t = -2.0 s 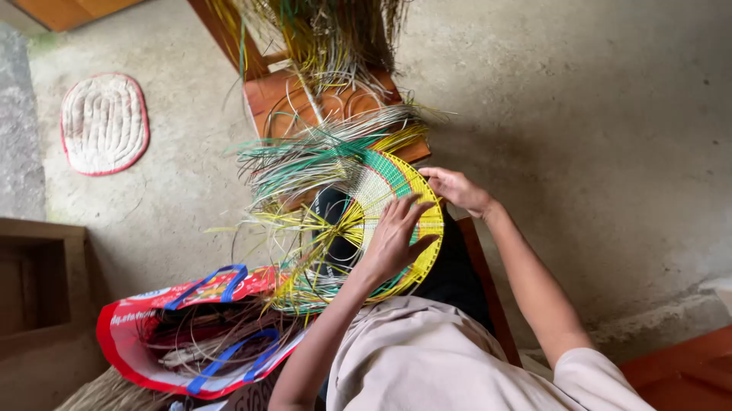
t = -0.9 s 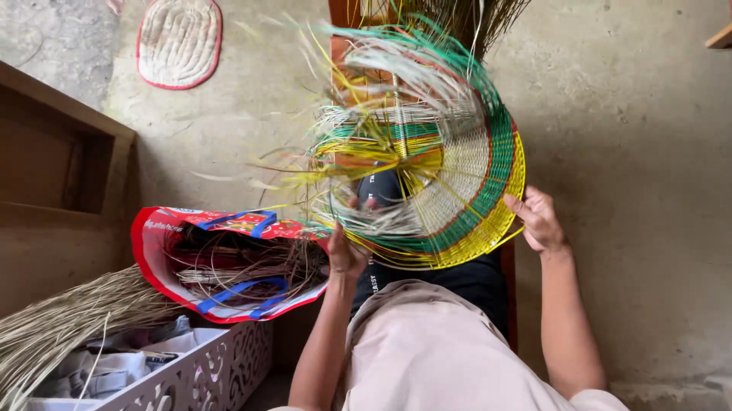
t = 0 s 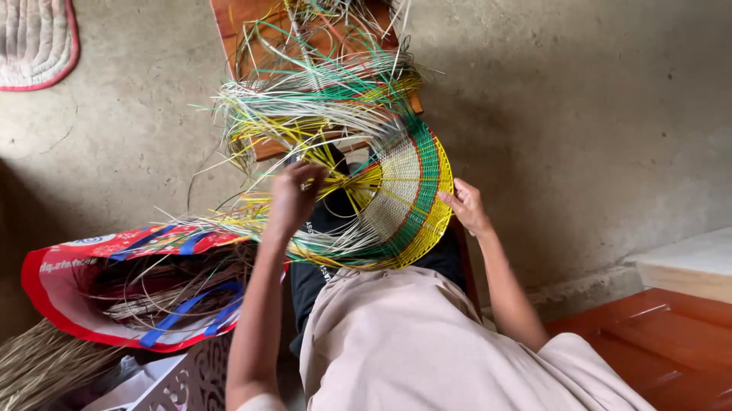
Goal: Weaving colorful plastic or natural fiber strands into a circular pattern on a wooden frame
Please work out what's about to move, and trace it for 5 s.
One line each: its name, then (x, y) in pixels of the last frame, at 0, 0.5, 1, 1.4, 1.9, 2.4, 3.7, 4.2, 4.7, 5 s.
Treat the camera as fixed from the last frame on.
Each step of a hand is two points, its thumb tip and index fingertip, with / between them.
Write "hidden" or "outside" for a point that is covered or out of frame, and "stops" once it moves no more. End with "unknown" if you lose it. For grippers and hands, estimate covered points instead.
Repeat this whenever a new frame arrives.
left hand: (326, 175)/(330, 171) (376, 166)/(376, 163) (374, 161)/(375, 160) (376, 158)/(375, 158) (373, 162)/(374, 161) (372, 160)/(375, 158) (373, 159)/(376, 154) (397, 162)/(398, 143) outside outside
right hand: (435, 193)/(437, 184) (449, 161)/(455, 150) (416, 130)/(417, 123) (392, 138)/(399, 124) (381, 146)/(388, 133) (395, 129)/(397, 129) (399, 135)/(400, 126) (396, 152)/(386, 133) (422, 209)/(423, 209) (449, 182)/(450, 205)

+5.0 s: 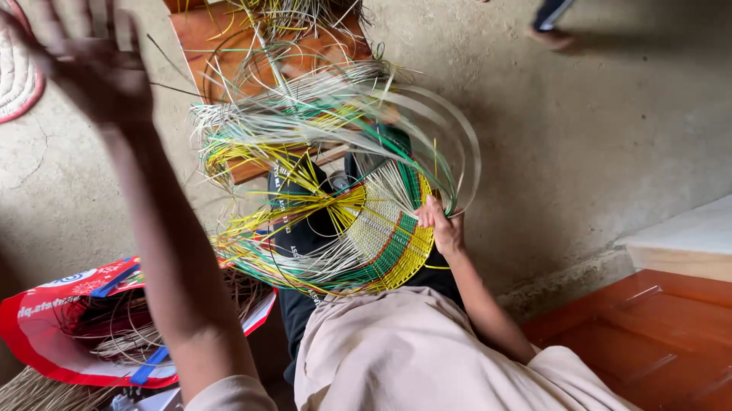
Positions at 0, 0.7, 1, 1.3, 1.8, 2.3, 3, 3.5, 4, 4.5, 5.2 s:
left hand: (53, 28)/outside (332, 188)/(331, 181) (332, 176)/(334, 175) (332, 179)/(336, 176) (334, 182)/(339, 178) (352, 185)/(346, 192) (349, 186)/(344, 183) (355, 181)/(350, 184) (348, 193)/(342, 193) (348, 183)/(345, 186) (300, 228)/(298, 232)
right hand: (429, 200)/(432, 223) (538, 187)/(527, 210) (503, 212)/(537, 202) (424, 177)/(421, 170) (370, 236)/(364, 238) (363, 234)/(365, 235) (362, 233)/(362, 234) (362, 233)/(364, 234) (362, 233)/(364, 234) (360, 233)/(362, 234) (359, 232)/(357, 232)

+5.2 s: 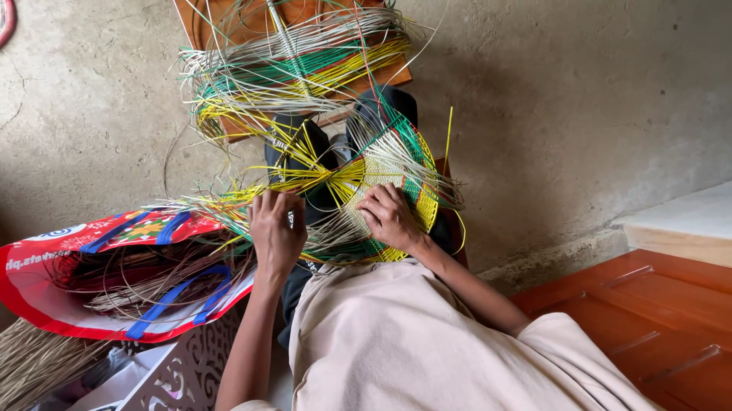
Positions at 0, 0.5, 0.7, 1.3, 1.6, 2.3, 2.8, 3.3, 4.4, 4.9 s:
left hand: (299, 202)/(298, 206) (292, 252)/(288, 248) (265, 247)/(267, 252) (264, 243)/(265, 248) (266, 242)/(263, 246) (270, 249)/(272, 249) (291, 239)/(293, 239) (291, 245)/(291, 235) (292, 236)/(279, 228) (282, 236)/(289, 232)
right hand: (361, 209)/(360, 209) (359, 206)/(357, 207) (358, 207)/(356, 208) (409, 120)/(401, 98) (411, 121)/(399, 103) (424, 123)/(420, 93) (289, 237)/(283, 244) (292, 243)/(287, 242) (290, 236)/(300, 241) (291, 228)/(290, 230)

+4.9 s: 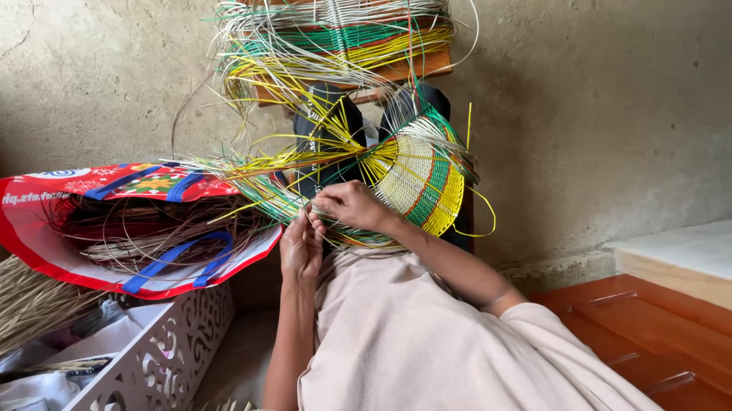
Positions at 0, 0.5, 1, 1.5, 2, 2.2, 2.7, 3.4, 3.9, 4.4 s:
left hand: (301, 212)/(308, 209) (316, 215)/(316, 218) (316, 217)/(319, 218) (303, 216)/(306, 210) (306, 215)/(308, 213) (308, 214)/(309, 216) (306, 211)/(308, 217) (310, 211)/(310, 218) (296, 210)/(307, 218) (296, 210)/(299, 216)
right hand: (318, 203)/(315, 206) (314, 219)/(310, 219) (320, 226)/(324, 226) (321, 225)/(335, 224) (304, 194)/(308, 200) (298, 190)/(302, 198) (297, 203)/(300, 187) (305, 193)/(310, 197) (302, 202)/(306, 205) (303, 187)/(300, 188)

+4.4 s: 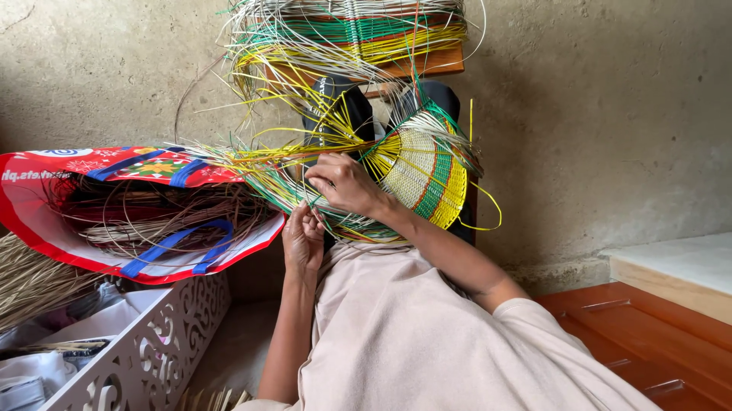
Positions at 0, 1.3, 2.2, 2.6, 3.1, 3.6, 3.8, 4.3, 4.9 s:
left hand: (302, 203)/(305, 209) (277, 201)/(278, 204) (314, 207)/(314, 205) (313, 211)/(313, 210) (324, 230)/(322, 236) (318, 208)/(321, 199) (327, 209)/(331, 202) (318, 210)/(313, 218) (303, 219)/(309, 213)
right hand: (312, 180)/(308, 180) (316, 222)/(319, 211) (323, 229)/(329, 226) (321, 225)/(328, 226) (314, 221)/(316, 207) (331, 206)/(329, 209) (332, 212)/(331, 215) (330, 201)/(330, 190) (324, 213)/(320, 206)

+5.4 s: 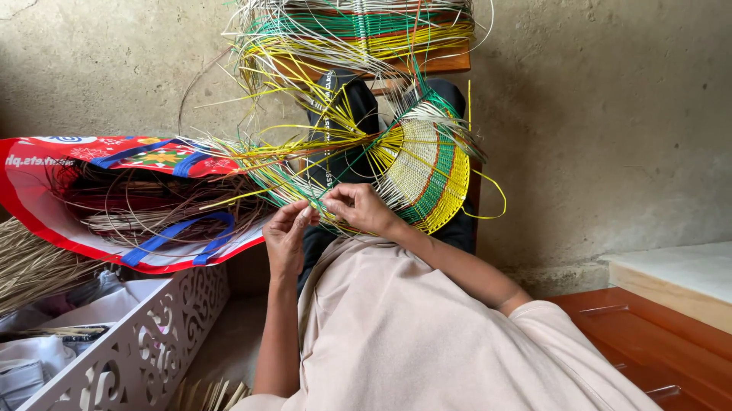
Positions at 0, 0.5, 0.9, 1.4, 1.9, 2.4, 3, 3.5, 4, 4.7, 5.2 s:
left hand: (310, 211)/(306, 203) (308, 206)/(310, 208) (313, 214)/(312, 217) (325, 214)/(322, 219) (321, 218)/(317, 220) (321, 218)/(317, 221) (318, 203)/(316, 203) (322, 203)/(320, 200) (317, 203)/(315, 202) (325, 200)/(321, 206) (316, 194)/(314, 190)
right hand: (326, 205)/(324, 204) (322, 212)/(318, 204) (324, 202)/(322, 203) (328, 199)/(326, 201) (325, 203)/(325, 203) (323, 204)/(323, 206) (324, 207)/(326, 210) (326, 196)/(328, 200) (349, 170)/(362, 180) (326, 177)/(340, 187) (384, 160)/(385, 153)

